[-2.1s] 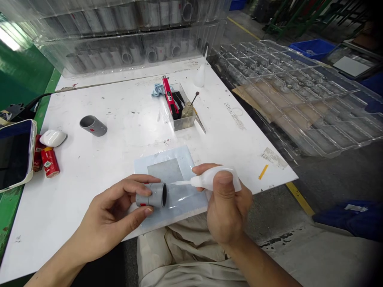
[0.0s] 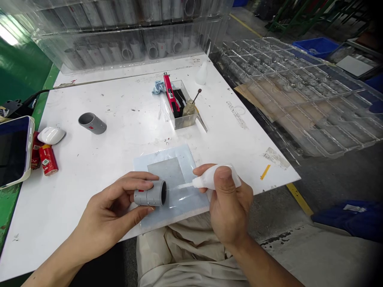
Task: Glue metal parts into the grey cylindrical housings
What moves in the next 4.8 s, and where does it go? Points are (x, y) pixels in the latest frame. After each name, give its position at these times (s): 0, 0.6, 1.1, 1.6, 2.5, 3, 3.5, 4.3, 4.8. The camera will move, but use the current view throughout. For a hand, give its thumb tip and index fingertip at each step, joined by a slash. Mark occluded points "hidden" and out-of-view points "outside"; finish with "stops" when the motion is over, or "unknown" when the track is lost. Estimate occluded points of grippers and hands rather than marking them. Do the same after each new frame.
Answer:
white glue bottle: (215, 178) (216, 180) (213, 178) (217, 177) (224, 99) (212, 98) stops
left hand: (150, 205)/(151, 190) (149, 205)/(148, 189) (150, 204)/(149, 187) (152, 208)/(150, 180) unknown
right hand: (222, 161)/(197, 175) (221, 163)/(197, 181) (217, 161)/(194, 177) (226, 162)/(197, 175) (218, 101)/(223, 89) (297, 77)/(302, 78) unknown

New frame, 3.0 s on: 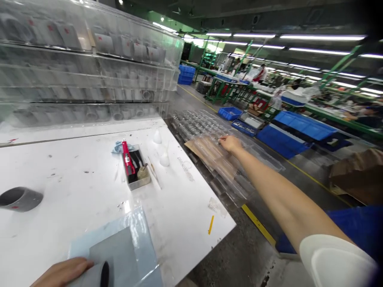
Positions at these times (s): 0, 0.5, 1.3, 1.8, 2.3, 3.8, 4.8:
grey cylindrical housing: hidden outside (91, 286) outside outside outside outside
round metal insert: hidden hidden (166, 225) (165, 224) (113, 284) outside (100, 285)

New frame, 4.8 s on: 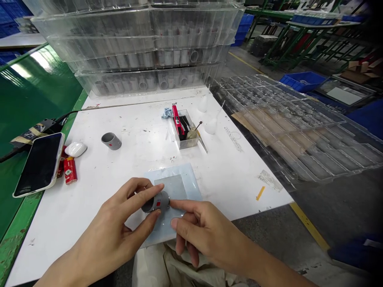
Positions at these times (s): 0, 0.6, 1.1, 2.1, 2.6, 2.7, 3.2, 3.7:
grey cylindrical housing: (156, 202) (168, 199) (164, 195) (169, 199) (172, 205) (172, 206) stops
thin rod tool with dark knob: (197, 128) (196, 125) (176, 177) (218, 133) (193, 125) (200, 117) (185, 195) (185, 191)
left hand: (157, 213)/(166, 184) (165, 205)/(163, 176) (164, 205)/(159, 172) (166, 207)/(163, 177) (165, 212)/(167, 182) (164, 215)/(169, 184) (164, 216)/(170, 186) (164, 217)/(170, 188)
right hand: (172, 220)/(164, 203) (198, 123)/(197, 124) (191, 168)/(183, 172) (228, 124)/(226, 131) (195, 123)/(194, 128) (201, 112)/(201, 117) (187, 193)/(178, 199) (186, 188)/(182, 197)

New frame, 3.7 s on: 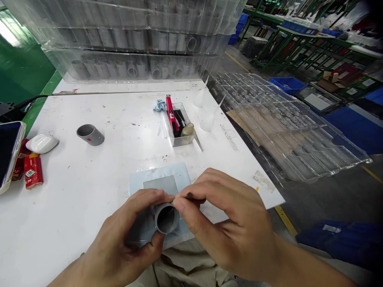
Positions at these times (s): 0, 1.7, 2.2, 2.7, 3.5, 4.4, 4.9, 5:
grey cylindrical housing: (166, 218) (132, 211) hidden hidden hidden hidden hidden hidden
grey cylindrical housing: (90, 135) (90, 135) (90, 135) (90, 135) (131, 188) (133, 203) stops
white glue bottle: (208, 120) (208, 120) (208, 120) (208, 120) (231, 111) (181, 168) (176, 170) (176, 170)
thin rod tool with dark knob: (181, 200) (196, 120) stops
left hand: (154, 226)/(162, 195) (115, 221)/(151, 192) unknown
right hand: (183, 197)/(178, 211) (199, 163)/(194, 161) (198, 165)/(193, 162) (199, 162)/(194, 165) (226, 110)/(223, 103) (163, 156)/(161, 187) (154, 164)/(159, 193) (153, 164)/(157, 193)

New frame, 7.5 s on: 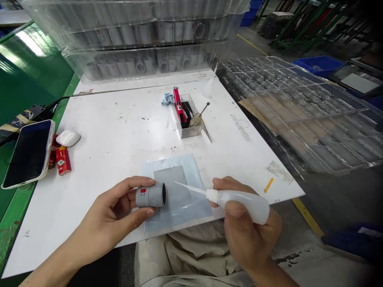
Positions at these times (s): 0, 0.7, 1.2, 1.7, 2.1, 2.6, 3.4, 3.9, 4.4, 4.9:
grey cylindrical housing: (151, 195) (151, 198) (151, 198) (151, 198) (150, 198) (150, 197) (152, 198) (152, 199) (152, 198) (154, 203)
white glue bottle: (239, 204) (218, 206) (215, 200) (216, 203) (215, 202) (216, 202) (213, 182) (211, 181) (210, 183) (225, 196)
left hand: (157, 204)/(155, 183) (153, 204)/(155, 184) (152, 205)/(155, 184) (151, 205)/(155, 185) (152, 205)/(155, 183) (151, 207)/(154, 186) (151, 209)/(153, 191) (151, 210)/(153, 191) (151, 210)/(152, 194) (155, 215)/(157, 190)
right hand: (225, 193)/(220, 183) (217, 201)/(200, 196) (216, 193)/(198, 193) (215, 194)/(199, 194) (214, 193)/(198, 193) (216, 192)/(198, 198) (208, 167)/(194, 181) (203, 170)/(191, 183) (206, 168)/(191, 186) (229, 184)/(206, 192)

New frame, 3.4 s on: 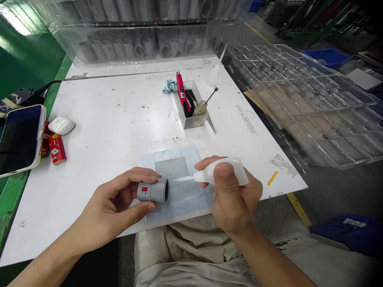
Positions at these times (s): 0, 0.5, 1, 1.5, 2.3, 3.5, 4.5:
white glue bottle: (221, 173) (219, 172) (218, 174) (235, 188) (224, 185) (223, 179) (221, 181)
left hand: (153, 201)/(155, 182) (153, 201)/(155, 182) (152, 202)/(153, 185) (156, 207)/(159, 181) (155, 207)/(157, 181) (154, 206)/(155, 192) (153, 210)/(153, 203)
right hand: (217, 157)/(199, 172) (211, 160)/(196, 174) (215, 158)/(196, 177) (240, 175)/(212, 184) (225, 170)/(204, 183) (226, 162)/(204, 178) (222, 163)/(200, 180)

